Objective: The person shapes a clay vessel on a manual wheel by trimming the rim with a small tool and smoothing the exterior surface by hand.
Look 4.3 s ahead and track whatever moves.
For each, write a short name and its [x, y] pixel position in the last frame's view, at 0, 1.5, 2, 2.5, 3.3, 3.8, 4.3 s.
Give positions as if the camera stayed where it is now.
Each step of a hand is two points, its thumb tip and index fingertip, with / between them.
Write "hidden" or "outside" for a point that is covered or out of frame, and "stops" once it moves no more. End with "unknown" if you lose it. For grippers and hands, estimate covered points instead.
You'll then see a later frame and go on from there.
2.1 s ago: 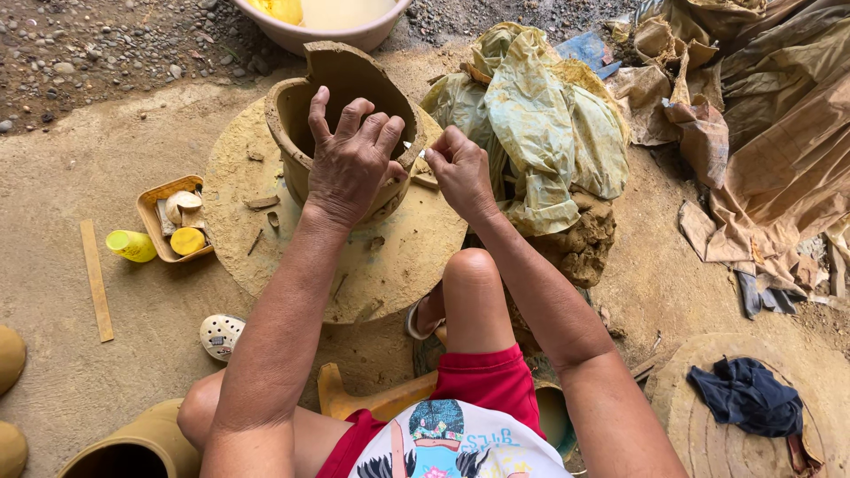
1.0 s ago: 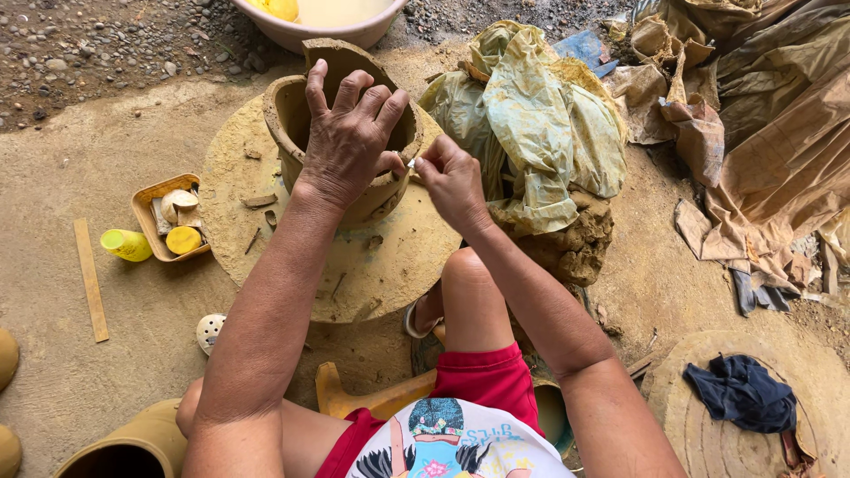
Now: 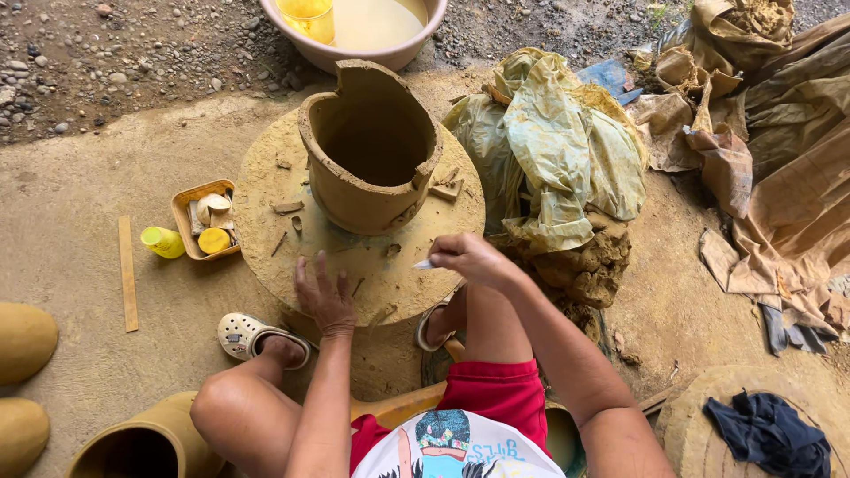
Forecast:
small metal trimming blade: [424, 264] [438, 96] [436, 98] [434, 94] [442, 108] [436, 128] [432, 132]
left hand: [342, 273]/[319, 254] [279, 260]/[239, 259] [435, 187]/[413, 169] [433, 177]/[426, 153] [423, 184]/[436, 160] [418, 186]/[431, 158] [411, 187]/[423, 163]
right hand: [433, 260]/[433, 264] [450, 92]/[452, 92] [445, 94]/[451, 96] [446, 90]/[450, 93] [448, 102]/[452, 108] [445, 127]/[452, 131] [446, 127]/[449, 135]

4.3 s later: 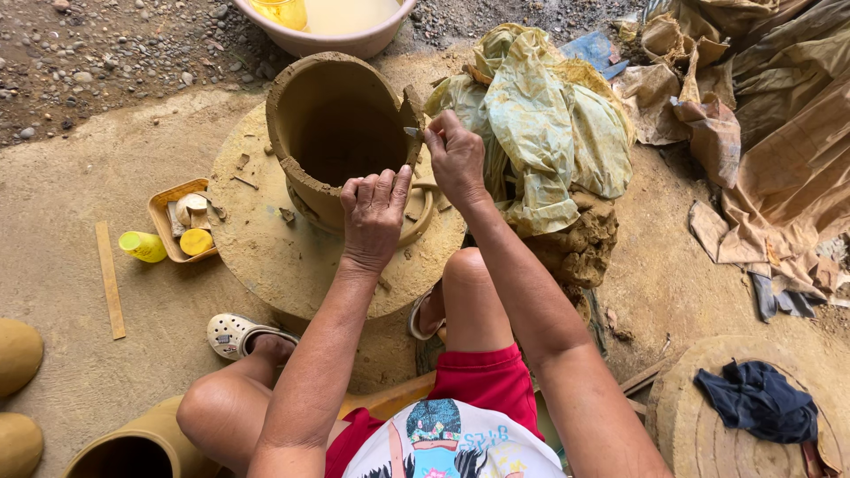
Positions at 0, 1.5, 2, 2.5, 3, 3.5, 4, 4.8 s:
small metal trimming blade: [414, 133] [422, 148] [416, 157] [420, 159] [422, 140] [416, 159] [425, 155] [416, 165]
left hand: [394, 192]/[405, 167] [383, 200]/[380, 183] [393, 193]/[387, 175] [391, 200]/[376, 183] [375, 200]/[368, 178] [386, 198]/[373, 177] [376, 187]/[390, 172] [380, 189]/[398, 169]
right hand: [428, 127]/[432, 136] [436, 145]/[439, 150] [430, 153]/[436, 158] [428, 154]/[436, 160] [433, 141]/[438, 147] [426, 159]/[433, 167] [437, 151]/[442, 158] [426, 167]/[433, 174]

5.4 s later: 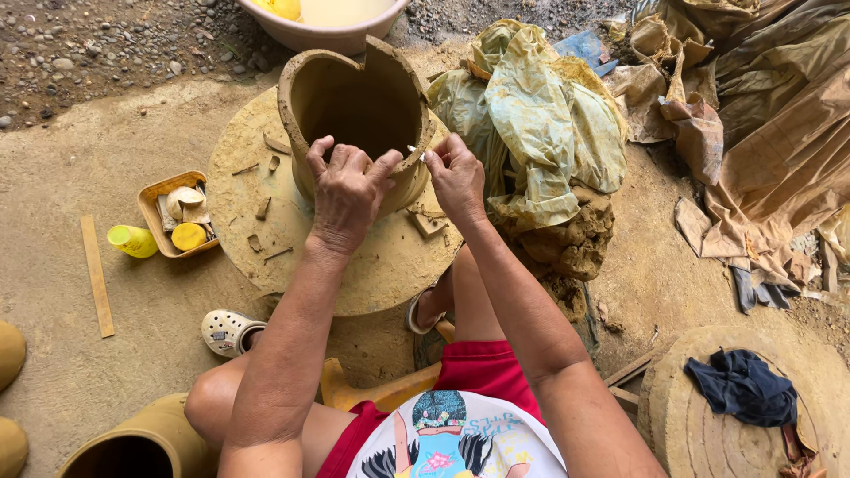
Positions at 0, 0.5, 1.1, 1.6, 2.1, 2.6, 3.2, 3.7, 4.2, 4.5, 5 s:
round manual pottery wheel: [336, 198] [334, 201] [336, 202] [341, 200] [346, 197] [338, 201] [346, 209] [355, 209] [334, 199] [338, 200] [343, 203]
small metal trimming blade: [416, 151] [413, 155] [419, 161] [416, 164] [431, 150] hidden hidden [454, 168] [437, 120] [432, 113] [423, 121]
left hand: [388, 179]/[397, 154] [392, 181]/[392, 145] [400, 168]/[412, 149] [402, 168]/[413, 149] [325, 246]/[288, 235] [384, 300]/[369, 283] [303, 269]/[299, 262] [387, 150]/[382, 161] [300, 276]/[243, 274] [286, 269]/[228, 271] [389, 199]/[293, 178]
right hand: [427, 152]/[435, 161] [425, 151]/[433, 159] [427, 154]/[435, 161] [420, 160]/[429, 168] [428, 146]/[448, 155] [454, 123]/[454, 131] [458, 127]/[451, 147] [447, 176]/[451, 167] [450, 122]/[444, 124] [445, 113]/[454, 115] [433, 119]/[440, 126]

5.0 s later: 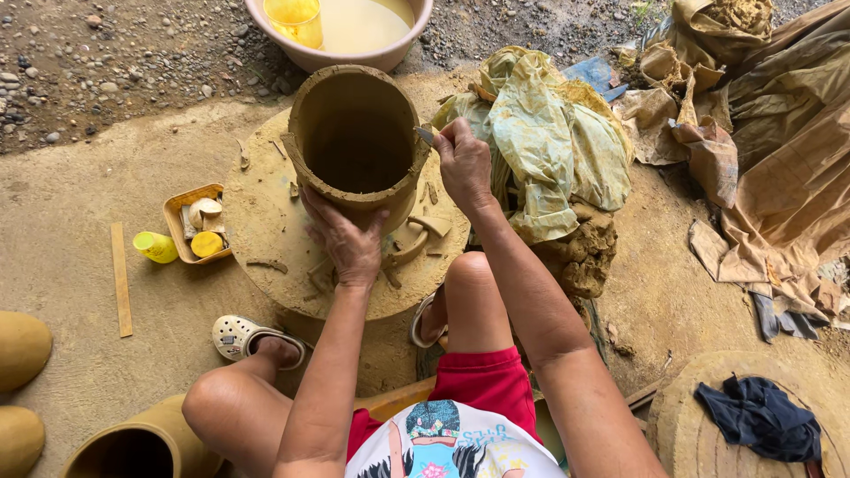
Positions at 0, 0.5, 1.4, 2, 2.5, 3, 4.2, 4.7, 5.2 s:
small metal trimming blade: [426, 135] [429, 134] [416, 161] [425, 150] [424, 151] [417, 155] [388, 256] [406, 181] [422, 111]
left hand: [392, 208]/[303, 187] [395, 207]/[304, 189] [399, 204]/[307, 188] [399, 205]/[307, 189] [400, 201]/[309, 190] [401, 198]/[311, 193] [382, 255]/[372, 233] [343, 283]/[326, 268] [329, 281]/[298, 265]
right hand: [436, 133]/[443, 139] [442, 133]/[450, 140] [430, 163]/[438, 170] [439, 145]/[446, 154] [437, 147]/[444, 158] [432, 156]/[441, 164] [403, 253]/[400, 249] [476, 138]/[470, 141] [430, 102]/[432, 104]

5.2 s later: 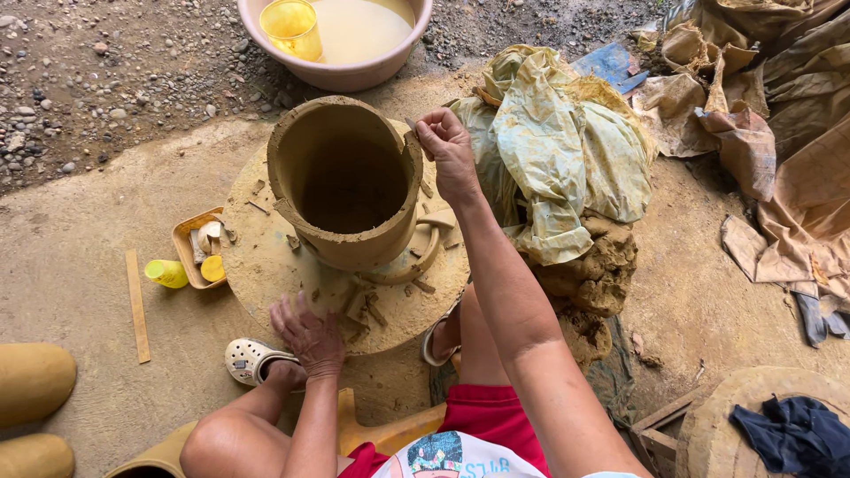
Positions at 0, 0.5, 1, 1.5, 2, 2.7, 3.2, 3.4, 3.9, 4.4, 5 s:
small metal trimming blade: [413, 134] [416, 143] [422, 181] [415, 197] [416, 200] [395, 221] [359, 161] [329, 127] [325, 108] [334, 101] [381, 111]
left hand: [330, 308]/[297, 295] [332, 308]/[302, 292] [338, 310]/[314, 295] [414, 331]/[382, 301] [419, 339]/[389, 312] [371, 332]/[335, 309] [295, 311]/[262, 307] [275, 304]/[241, 300] [247, 274]/[221, 271] [248, 268]/[223, 262] [248, 266]/[224, 261]
right hand: [420, 124]/[423, 126] [426, 139]/[429, 141] [427, 180]/[429, 182] [420, 201]/[423, 202] [420, 206]/[421, 207] [401, 223]/[406, 228] [377, 155]/[375, 152] [334, 115]/[335, 115] [336, 87]/[331, 94] [340, 82]/[338, 87] [382, 92]/[393, 102]

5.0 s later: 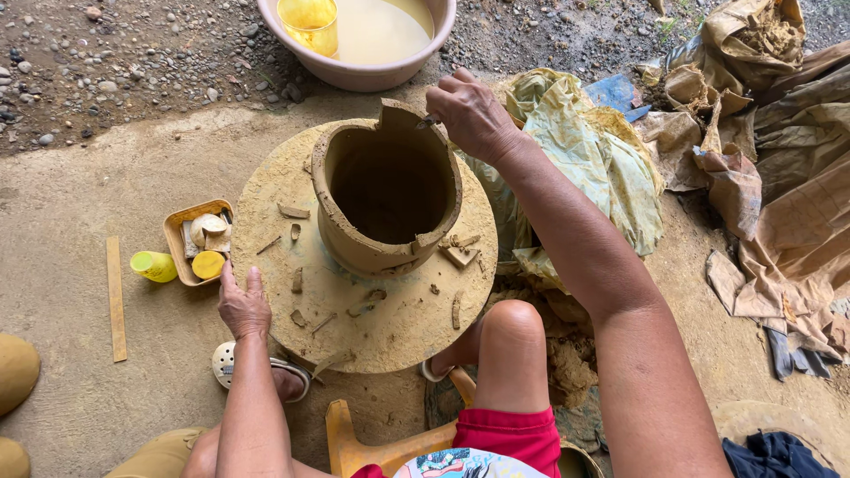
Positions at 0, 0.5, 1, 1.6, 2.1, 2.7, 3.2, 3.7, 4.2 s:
small metal trimming blade: [428, 121] [446, 147] [453, 164] [452, 179] [431, 179] [453, 186] [450, 190] [451, 191] [454, 181]
left hand: [254, 266]/[226, 259] [258, 277]/[229, 273] [269, 298]/[236, 298] [308, 337]/[276, 352] [359, 348]/[322, 361] [284, 318]/[257, 324] [309, 337]/[284, 345] [377, 358]/[346, 355] [404, 355]/[383, 352]
right hand: [432, 101]/[442, 113] [463, 128]/[459, 136] [478, 157]/[469, 152] [471, 171]/[476, 178] [430, 177]/[454, 173] [471, 175]/[478, 176] [478, 169]/[472, 171] [475, 178]/[471, 172] [480, 167]/[471, 158]

